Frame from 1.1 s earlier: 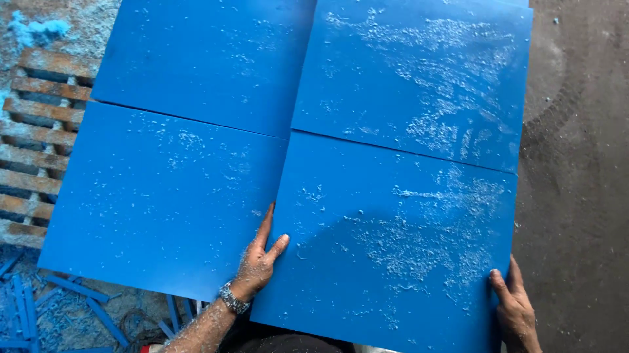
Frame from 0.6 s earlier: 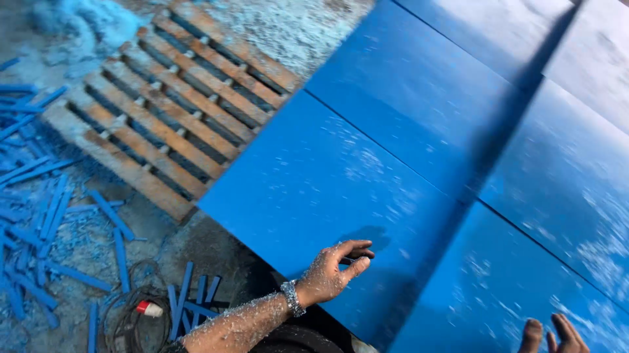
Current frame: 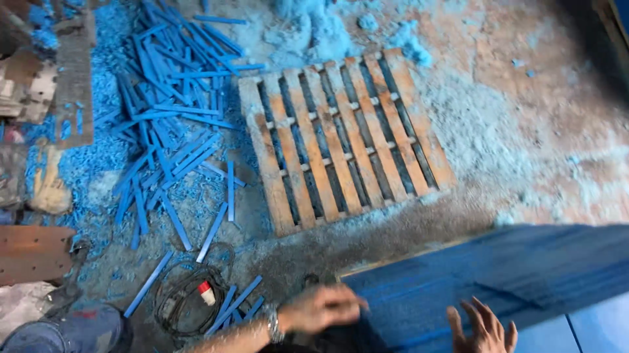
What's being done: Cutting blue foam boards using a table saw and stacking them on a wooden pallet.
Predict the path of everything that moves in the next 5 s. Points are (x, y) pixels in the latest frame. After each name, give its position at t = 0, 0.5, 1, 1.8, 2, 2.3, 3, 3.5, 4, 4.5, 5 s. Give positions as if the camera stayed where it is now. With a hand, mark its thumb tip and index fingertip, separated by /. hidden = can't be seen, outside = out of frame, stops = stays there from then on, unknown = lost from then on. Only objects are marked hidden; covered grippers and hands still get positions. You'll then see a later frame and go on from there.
left hand: (354, 316)/(362, 310) (263, 175)/(258, 174) (213, 86)/(215, 77) outside outside outside outside outside outside outside outside
right hand: (449, 311)/(466, 302) (388, 192)/(392, 185) (264, 3)/(269, 8) outside outside outside outside outside outside outside outside

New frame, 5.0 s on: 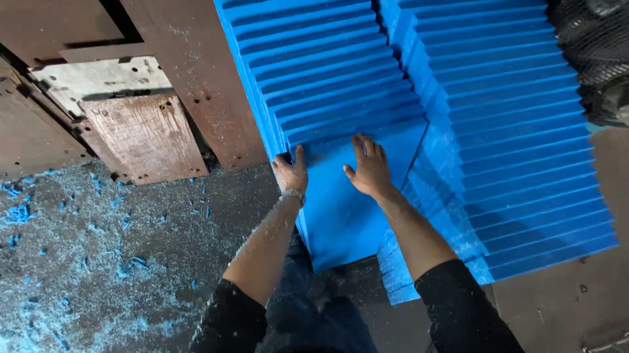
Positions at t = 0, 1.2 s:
long blue foam board: (352, 191) (392, 271)
left hand: (301, 146)/(283, 153) outside/(333, 332)
right hand: (346, 167)/(355, 137) (498, 293)/(506, 284)

